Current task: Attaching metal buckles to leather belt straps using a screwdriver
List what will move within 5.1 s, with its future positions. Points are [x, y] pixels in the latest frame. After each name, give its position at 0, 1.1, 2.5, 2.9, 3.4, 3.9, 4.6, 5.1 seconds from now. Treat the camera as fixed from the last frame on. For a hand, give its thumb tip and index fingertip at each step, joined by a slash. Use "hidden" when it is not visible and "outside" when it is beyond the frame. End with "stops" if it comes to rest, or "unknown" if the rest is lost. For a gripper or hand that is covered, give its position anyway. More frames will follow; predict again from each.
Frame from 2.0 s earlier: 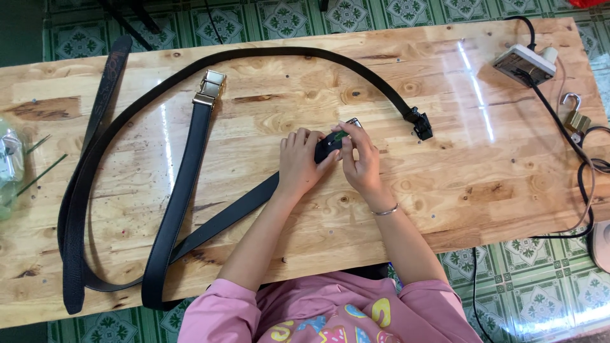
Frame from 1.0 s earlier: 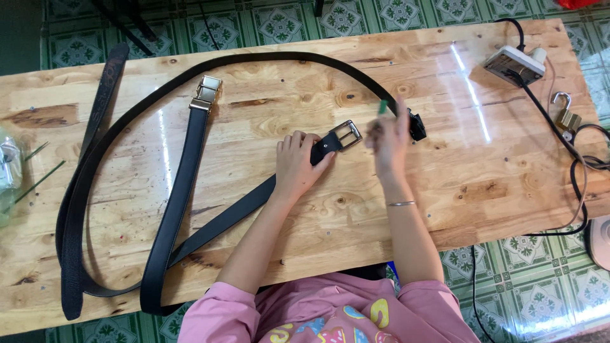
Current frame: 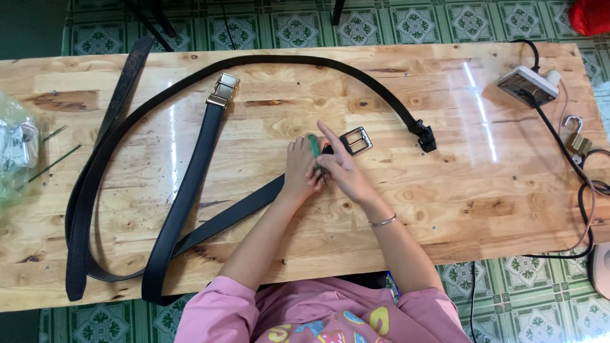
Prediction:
green-handled screwdriver: [315, 152] [361, 135] [353, 140] [352, 142] [351, 140] [343, 145] stops
left hand: [325, 174]/[323, 148] [344, 160]/[329, 146] [345, 160]/[331, 146] [345, 160]/[330, 146] [344, 159]/[329, 146] [341, 161]/[329, 146] stops
right hand: [314, 159]/[315, 120] [353, 138]/[363, 125] [363, 139]/[357, 123] [363, 141]/[357, 122] [353, 142]/[351, 130] [349, 145]/[339, 136] [347, 144]/[342, 130] [342, 143]/[339, 129]

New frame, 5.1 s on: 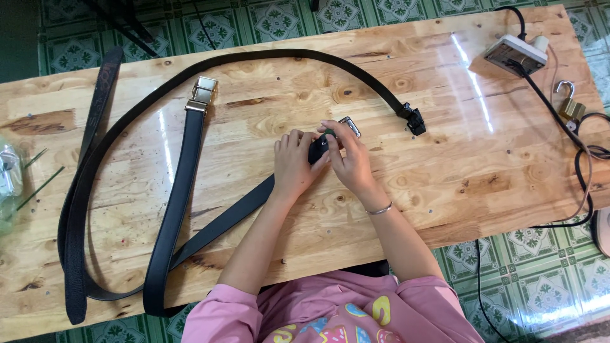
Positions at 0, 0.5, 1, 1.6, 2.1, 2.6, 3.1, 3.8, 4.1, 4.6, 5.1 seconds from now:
green-handled screwdriver: [328, 133] [334, 131] [339, 132] [340, 131] [334, 130] [336, 134] [393, 116] [439, 118] [450, 107] [312, 136] [308, 140]
black belt with gold clamp buckle: [177, 204] [177, 204] [177, 204] [177, 204] [177, 204] [177, 204] [177, 204] [173, 211] [209, 223] stops
left hand: [328, 154]/[316, 140] [331, 152]/[315, 141] [329, 153]/[315, 140] [333, 153]/[315, 140] [330, 153]/[315, 139] [330, 153]/[316, 139] [333, 153]/[318, 139] [214, 112]/[188, 106] [283, 140]/[262, 125] [283, 142]/[264, 129] [278, 139]/[259, 127]
right hand: [327, 136]/[321, 122] [330, 133]/[329, 121] [331, 134]/[344, 114] [333, 129]/[337, 118] [342, 130]/[336, 110] [331, 131]/[333, 117] [403, 107]/[397, 102] [409, 115]/[428, 102] [445, 100]/[441, 90] [321, 137]/[319, 129] [316, 142]/[313, 134]

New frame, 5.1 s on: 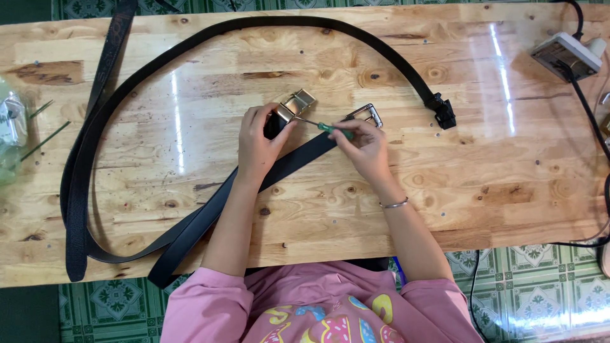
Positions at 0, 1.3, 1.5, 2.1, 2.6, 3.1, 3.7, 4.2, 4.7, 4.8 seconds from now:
green-handled screwdriver: [325, 128] [319, 142] [318, 142] [318, 141] [318, 142] [319, 143] [322, 144] [320, 150] [327, 137] [322, 143]
left hand: [294, 123]/[275, 106] [296, 127]/[283, 107] [297, 128]/[285, 106] [294, 128]/[283, 108] [294, 127]/[281, 108] [299, 133]/[291, 112] [305, 135]/[292, 109] [302, 133]/[291, 112] [297, 131]/[271, 97] [298, 131]/[267, 96]
right hand: [333, 131]/[332, 122] [316, 146]/[308, 143] [317, 147]/[308, 142] [316, 144]/[309, 138] [315, 144]/[306, 138] [311, 144]/[305, 138] [318, 140]/[324, 134] [317, 150]/[326, 148] [321, 133]/[328, 119] [314, 141]/[323, 128]

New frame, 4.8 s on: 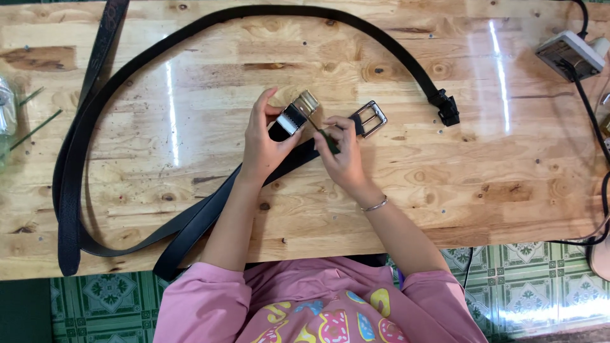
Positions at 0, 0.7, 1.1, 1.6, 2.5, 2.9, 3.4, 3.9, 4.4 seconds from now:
green-handled screwdriver: [325, 138] [326, 114] [322, 114] [325, 116] [330, 118] stops
left hand: [301, 125]/[270, 88] [305, 140]/[282, 97] [285, 143]/[275, 123] [284, 147]/[278, 126] [283, 147]/[277, 126] [285, 147]/[279, 128] [285, 151]/[277, 127] [286, 149]/[288, 125] [284, 149]/[290, 122]
right hand: [317, 135]/[327, 122] [310, 125]/[311, 110] [301, 131]/[302, 116] [310, 125]/[306, 116] [314, 116]/[319, 99] [316, 114]/[315, 111] stops

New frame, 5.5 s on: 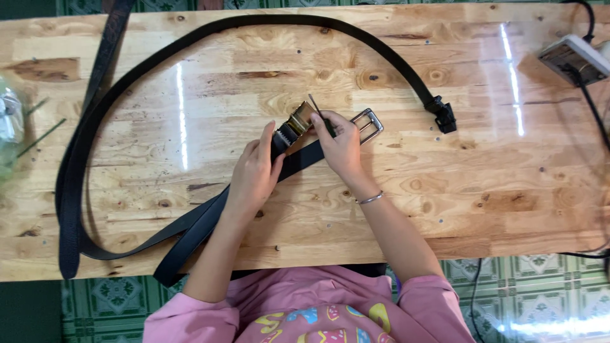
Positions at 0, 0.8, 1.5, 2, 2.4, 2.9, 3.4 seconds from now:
green-handled screwdriver: [323, 119] [322, 125] [318, 136] [318, 133] [317, 134] [316, 132] [317, 129]
left hand: [282, 153]/[273, 122] [284, 157]/[276, 140] [279, 157]/[274, 138] [281, 157]/[280, 132] [274, 162]/[284, 131] [282, 160]/[281, 142] [283, 151]/[279, 132]
right hand: [315, 116]/[309, 114] [310, 121]/[306, 119] [304, 126]/[301, 119] stops

